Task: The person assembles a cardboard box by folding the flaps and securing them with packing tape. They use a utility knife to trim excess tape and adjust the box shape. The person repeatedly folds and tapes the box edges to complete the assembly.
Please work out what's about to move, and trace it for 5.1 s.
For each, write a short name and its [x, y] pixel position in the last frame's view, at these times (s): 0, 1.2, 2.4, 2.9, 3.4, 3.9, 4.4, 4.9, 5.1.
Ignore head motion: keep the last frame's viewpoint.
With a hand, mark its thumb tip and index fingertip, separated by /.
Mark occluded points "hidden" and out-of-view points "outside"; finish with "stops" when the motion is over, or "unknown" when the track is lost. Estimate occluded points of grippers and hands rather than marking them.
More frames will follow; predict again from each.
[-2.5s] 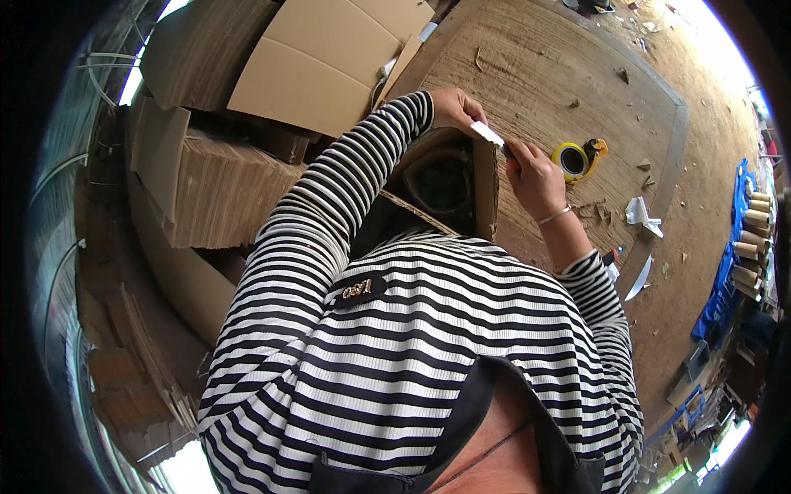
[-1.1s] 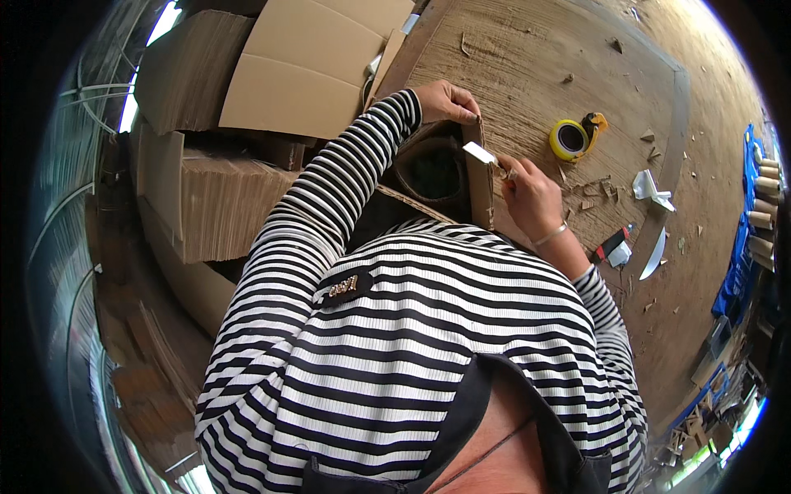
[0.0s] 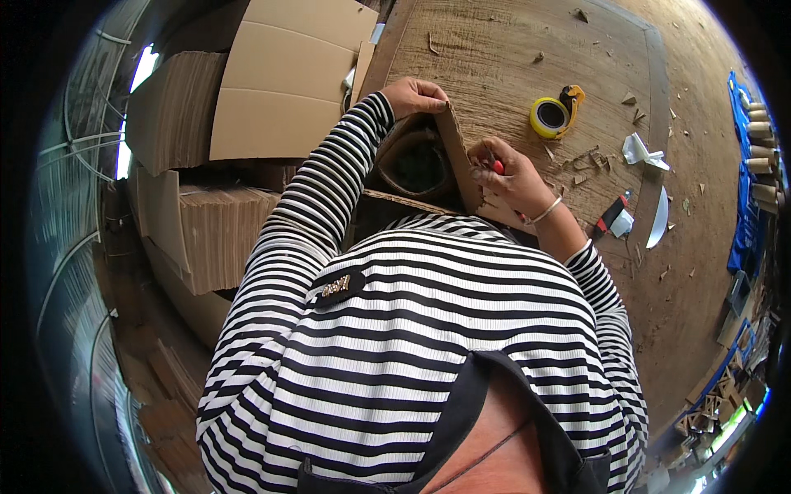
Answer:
triangular cardboard box: [426, 167] [444, 159] [386, 187] [399, 186] [404, 186] [406, 185] [411, 184] stops
red and black utility knife: [497, 167] [526, 190] [444, 127] [400, 117] [413, 125] [425, 124] [419, 118] [437, 135] [452, 144]
left hand: [441, 104]/[446, 105] [382, 151]/[386, 135] [375, 127]/[394, 129] [393, 130]/[403, 120] [395, 130]/[402, 123] [398, 125]/[407, 121] [409, 126]/[416, 115] [410, 127]/[415, 125] [416, 127]/[422, 128]
right hand: [482, 174]/[480, 167] [501, 187]/[507, 186] [441, 137]/[440, 123] [410, 121]/[401, 113] [423, 126]/[413, 121] [434, 126]/[424, 119] [426, 118]/[418, 112] [449, 136]/[442, 130] [459, 144]/[450, 138]

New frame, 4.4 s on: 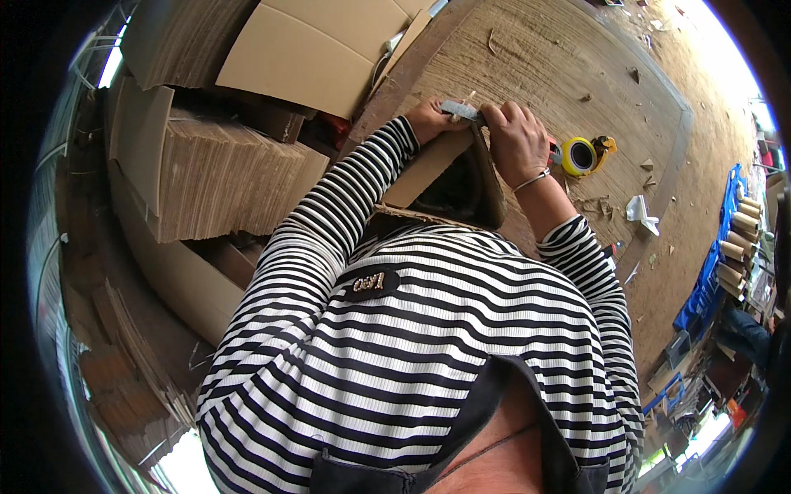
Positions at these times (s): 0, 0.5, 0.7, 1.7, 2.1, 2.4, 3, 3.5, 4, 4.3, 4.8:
triangular cardboard box: [450, 182] [455, 185] [456, 185] [455, 181] [455, 174] [455, 173] [454, 175] [461, 153] [402, 163] [409, 156] [404, 122]
red and black utility knife: [487, 121] [501, 146] [512, 162] [534, 216] [562, 219] [578, 227] [571, 151] [509, 101] [479, 179] [509, 169] [507, 123]
left hand: [467, 123]/[476, 113] [472, 125]/[477, 125] [478, 127]/[482, 131] [481, 128]/[486, 129] [475, 115]/[481, 121] [475, 115]/[481, 119] [443, 64]/[467, 73] [398, 156]/[397, 132] [383, 82]/[403, 87] [418, 94]/[433, 88] [429, 68]/[444, 62]
right hand: [493, 124]/[489, 115] [511, 152]/[507, 144] [519, 164]/[513, 155] [536, 214]/[535, 207] [553, 219]/[555, 209] [552, 229]/[550, 225] [544, 141]/[539, 143] [494, 95]/[480, 88] [466, 179]/[461, 161] [491, 169]/[489, 156] [491, 111]/[492, 104]

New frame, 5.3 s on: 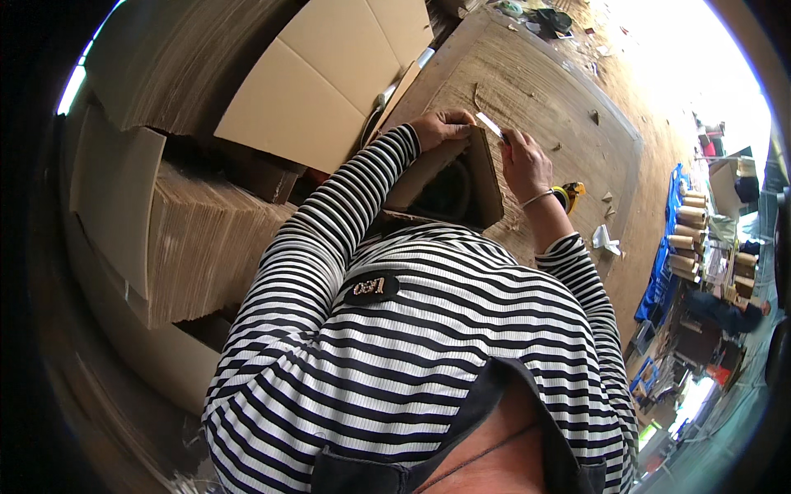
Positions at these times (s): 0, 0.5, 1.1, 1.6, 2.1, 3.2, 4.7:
triangular cardboard box: [450, 188] [447, 191] [445, 191] [444, 188] [440, 183] [426, 185] [445, 186]
red and black utility knife: [506, 138] [479, 126] [475, 135] [488, 153] [507, 201] [519, 224] hidden
left hand: [469, 130]/[475, 130] [462, 129]/[468, 125] [455, 132]/[460, 130] [454, 126]/[456, 131] [446, 119]/[451, 125] [393, 168]/[382, 151] [438, 152]/[431, 118]
right hand: [504, 145]/[503, 135] [490, 130]/[479, 117] [488, 138]/[481, 129] [499, 156]/[492, 144] [520, 197]/[515, 189] [512, 212]/[523, 200] [452, 132]/[446, 109]

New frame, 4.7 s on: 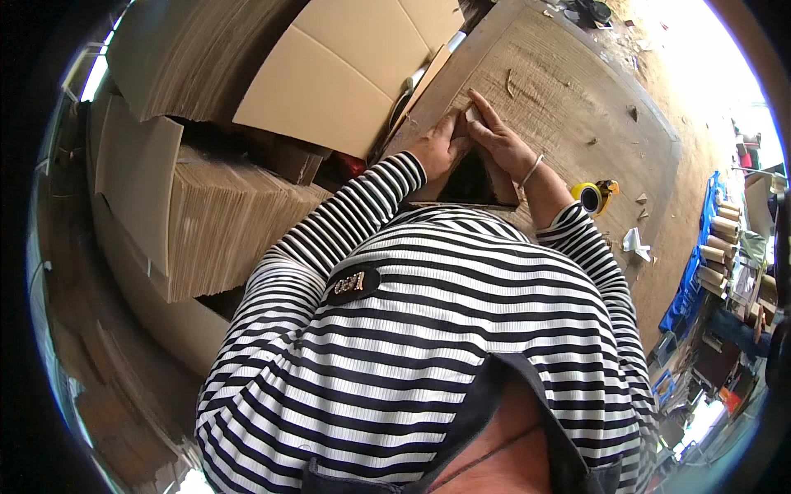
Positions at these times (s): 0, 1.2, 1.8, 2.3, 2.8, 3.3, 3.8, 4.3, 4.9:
triangular cardboard box: [466, 175] [468, 178] [504, 185] [505, 185] [504, 186] [500, 189] [502, 187] [506, 189] [509, 157]
yellow tape dispenser with tape roll: [593, 196] [593, 196] [593, 196] [593, 196] [593, 196] [595, 193] [584, 179] [564, 163] [552, 165]
left hand: [461, 139]/[454, 104] [442, 150]/[429, 136] [525, 147]/[523, 130] [530, 148]/[525, 134] [526, 148]/[524, 125] [510, 158]/[504, 117] [507, 159]/[502, 124] [520, 161]/[519, 121] [517, 122]/[525, 149]
right hand: [474, 119]/[469, 95] [524, 128]/[514, 129] [528, 197]/[542, 184] [541, 159]/[548, 156] [554, 168]/[562, 165] [563, 197]/[570, 196] [587, 185]/[593, 180] [574, 189]/[585, 145] [574, 187]/[569, 127]

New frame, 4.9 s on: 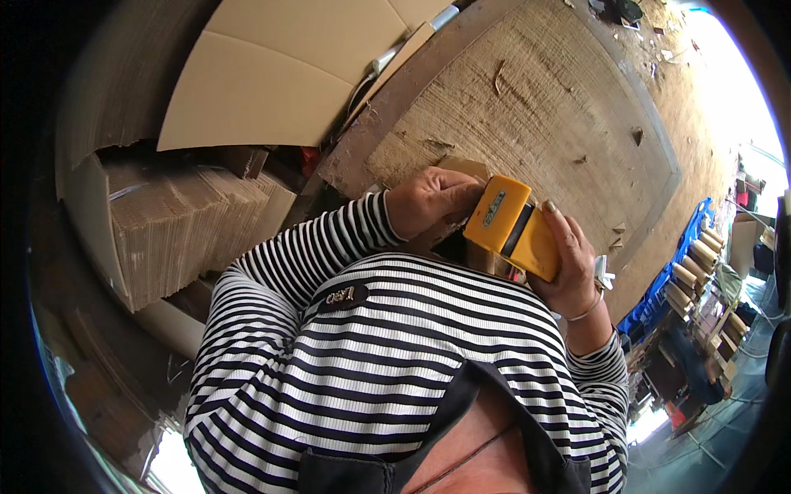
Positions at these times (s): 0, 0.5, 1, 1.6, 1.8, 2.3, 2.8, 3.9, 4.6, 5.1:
triangular cardboard box: [455, 216] [455, 216] [455, 216] [462, 207] [454, 217] [446, 214] [432, 235] [450, 238] [459, 238] [438, 243]
yellow tape dispenser with tape roll: [513, 231] [547, 248] [554, 248] [532, 235] [519, 234] [504, 234] [490, 249] [489, 221] [480, 227] [542, 198]
left hand: [478, 186]/[480, 218] [445, 163]/[421, 190] [478, 158]/[461, 176] [462, 183]/[448, 173] [466, 175]/[464, 148] [429, 220]/[447, 197] [501, 191]/[492, 200] [467, 209]/[448, 200] [491, 211]/[473, 201] [493, 172]/[500, 159]
right hand: [531, 263]/[546, 205] [552, 273]/[572, 225] [560, 273]/[582, 228] [553, 266]/[558, 213] [543, 264]/[548, 210] [530, 268]/[532, 217] [524, 285]/[520, 237] [505, 234]/[495, 199] [499, 227]/[482, 214] [541, 228]/[577, 199]

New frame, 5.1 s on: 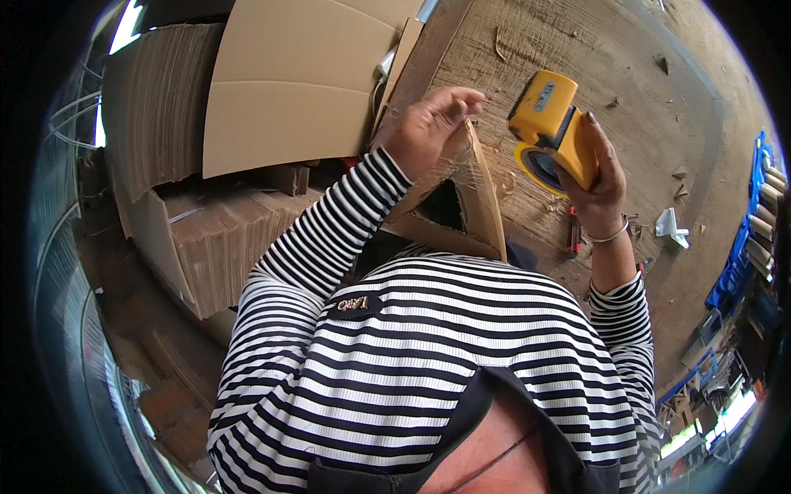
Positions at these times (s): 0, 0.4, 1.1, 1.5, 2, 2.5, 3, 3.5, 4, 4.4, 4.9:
triangular cardboard box: [451, 204] [451, 204] [445, 205] [463, 214] [459, 208] [452, 213] [439, 173] [450, 191] [450, 191] [472, 177] [492, 159]
yellow tape dispenser with tape roll: [550, 133] [531, 160] [514, 165] [506, 170] [515, 185] [499, 155] [548, 179] [470, 288] [474, 283] [483, 271] [518, 255]
left hand: [467, 113]/[481, 103] [430, 110]/[442, 119] [446, 132]/[451, 130] [482, 142]/[473, 132] [470, 153]/[467, 143] [450, 143]/[447, 136] [430, 104]/[426, 99] [427, 223]/[450, 231] [363, 137]/[373, 157] [440, 154]/[440, 158] [470, 122]/[469, 98]
right hand: [561, 168]/[581, 119] [562, 191]/[549, 139] [533, 188]/[526, 137] [530, 187]/[514, 142] [544, 181]/[510, 162] [511, 160]/[513, 122] [545, 193]/[577, 166] [484, 312]/[500, 308] [487, 314]/[494, 290] [491, 304]/[502, 274] [518, 287]/[537, 259]

